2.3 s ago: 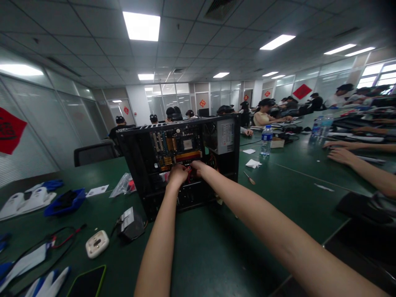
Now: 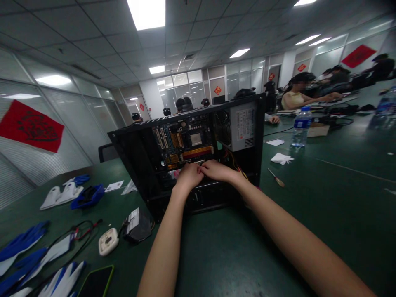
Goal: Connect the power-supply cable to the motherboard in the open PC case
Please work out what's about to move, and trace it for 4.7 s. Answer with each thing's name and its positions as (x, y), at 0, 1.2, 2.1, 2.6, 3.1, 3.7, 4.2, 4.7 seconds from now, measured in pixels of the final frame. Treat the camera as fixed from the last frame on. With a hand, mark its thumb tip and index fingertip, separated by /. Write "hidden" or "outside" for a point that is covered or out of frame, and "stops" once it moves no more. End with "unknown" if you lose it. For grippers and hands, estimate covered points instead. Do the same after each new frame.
left hand: (200, 172)/(200, 176) (200, 177)/(202, 181) (200, 177)/(201, 181) (200, 177)/(201, 181) (199, 174)/(202, 171) (200, 171)/(200, 164) (200, 169)/(198, 161) (200, 167)/(196, 158)
right hand: (200, 168)/(203, 176) (202, 173)/(204, 180) (201, 173)/(203, 179) (201, 173)/(203, 179) (201, 172)/(202, 177) (201, 167)/(200, 165) (201, 165)/(200, 164) (201, 163)/(200, 158)

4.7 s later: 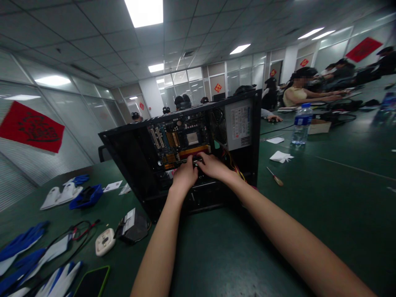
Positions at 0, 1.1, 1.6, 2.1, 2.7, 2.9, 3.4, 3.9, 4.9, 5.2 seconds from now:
multicolored power-supply cable with black connector: (197, 167) (198, 168) (195, 165) (195, 165) (195, 162) (195, 163) (195, 162) (195, 162) (196, 159) (197, 159)
left hand: (197, 167)/(193, 157) (198, 164)/(197, 164) (186, 159)/(189, 158) (185, 159)/(189, 157) (186, 159)/(190, 156) (186, 159)/(189, 155) (186, 159)/(187, 156) (185, 159)/(184, 156) stops
right hand: (198, 163)/(197, 158) (199, 161)/(195, 160) (201, 159)/(200, 156) (203, 158)/(202, 156) (202, 155)/(202, 153) (202, 154)/(203, 153) (203, 155)/(203, 155) (205, 154)/(206, 153) (210, 153)/(211, 152) (212, 151)/(212, 151)

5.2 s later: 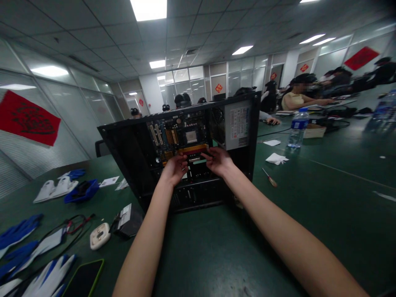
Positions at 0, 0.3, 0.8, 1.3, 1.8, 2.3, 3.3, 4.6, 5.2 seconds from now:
multicolored power-supply cable with black connector: (195, 158) (196, 158) (203, 174) (201, 165) (199, 170) (189, 168) (196, 163) (204, 155) (195, 166)
left hand: (184, 157)/(181, 155) (185, 158)/(184, 156) (202, 170)/(205, 174) (192, 153)/(195, 163) (180, 175)/(182, 176) (184, 161)/(180, 168) (190, 158)/(189, 144) (202, 154)/(203, 156) (190, 158)/(194, 166)
right hand: (210, 150)/(210, 150) (203, 152)/(201, 155) (205, 175)/(205, 176) (196, 140)/(195, 147) (201, 130)/(197, 133) (183, 151)/(185, 160) (188, 139)/(191, 148) (195, 127)/(196, 139) (196, 144)/(200, 155)

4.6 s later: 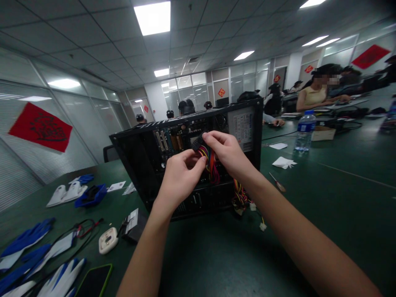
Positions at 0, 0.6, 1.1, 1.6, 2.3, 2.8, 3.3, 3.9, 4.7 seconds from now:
multicolored power-supply cable with black connector: (209, 161) (200, 171) stops
left hand: (208, 159)/(208, 162) (196, 163)/(199, 171) (197, 171)/(198, 180) (196, 172)/(197, 177) (197, 170)/(198, 177) stops
right hand: (201, 134)/(201, 145) (201, 149)/(205, 160) (202, 162)/(207, 170) (202, 161)/(207, 170) (201, 162)/(207, 171) (203, 165)/(202, 169) (203, 165)/(201, 167) (201, 163)/(200, 166) (200, 161)/(200, 164)

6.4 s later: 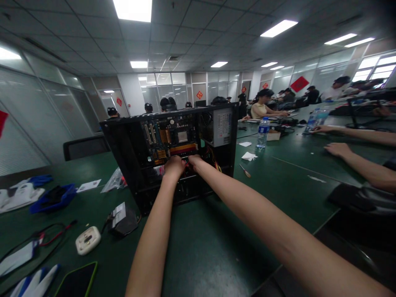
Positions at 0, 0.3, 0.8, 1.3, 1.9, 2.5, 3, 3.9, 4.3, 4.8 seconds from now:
multicolored power-supply cable with black connector: (187, 166) (188, 166) (188, 165) (188, 164) (188, 163) (187, 163) (187, 164) (190, 170) (184, 160) (183, 154)
left hand: (184, 161)/(181, 164) (183, 161)/(180, 164) (184, 161)/(181, 164) (183, 161)/(181, 165) (186, 163)/(183, 166) (188, 163)/(183, 167) (185, 165)/(186, 168) (189, 168)/(187, 172) (181, 148)/(180, 157) (172, 137)/(173, 144)
right hand: (185, 155)/(185, 159) (187, 156)/(185, 159) (187, 156)/(186, 159) (188, 157)/(186, 160) (192, 163)/(191, 164) (192, 162)/(192, 163) (186, 160)/(187, 166) (192, 175)/(191, 176) (183, 146)/(180, 153) (190, 134)/(189, 141)

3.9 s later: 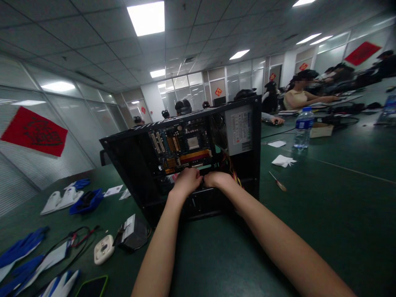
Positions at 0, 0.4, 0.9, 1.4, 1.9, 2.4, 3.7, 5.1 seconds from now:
multicolored power-supply cable with black connector: (203, 180) (194, 170) (188, 168) (186, 162) (193, 171) (198, 176) (209, 166) (203, 164)
left hand: (201, 178)/(199, 182) (190, 156)/(189, 166) (173, 148)/(177, 155) (174, 148)/(174, 146) (190, 159)/(185, 156) (197, 164)/(191, 156) (198, 158)/(198, 156) (196, 146)/(199, 154)
right hand: (205, 186)/(205, 186) (192, 154)/(189, 162) (194, 143)/(193, 152) (187, 152)/(189, 163) (192, 158)/(189, 166) (185, 158)/(194, 167) (196, 139)/(203, 157) (204, 132)/(206, 150)

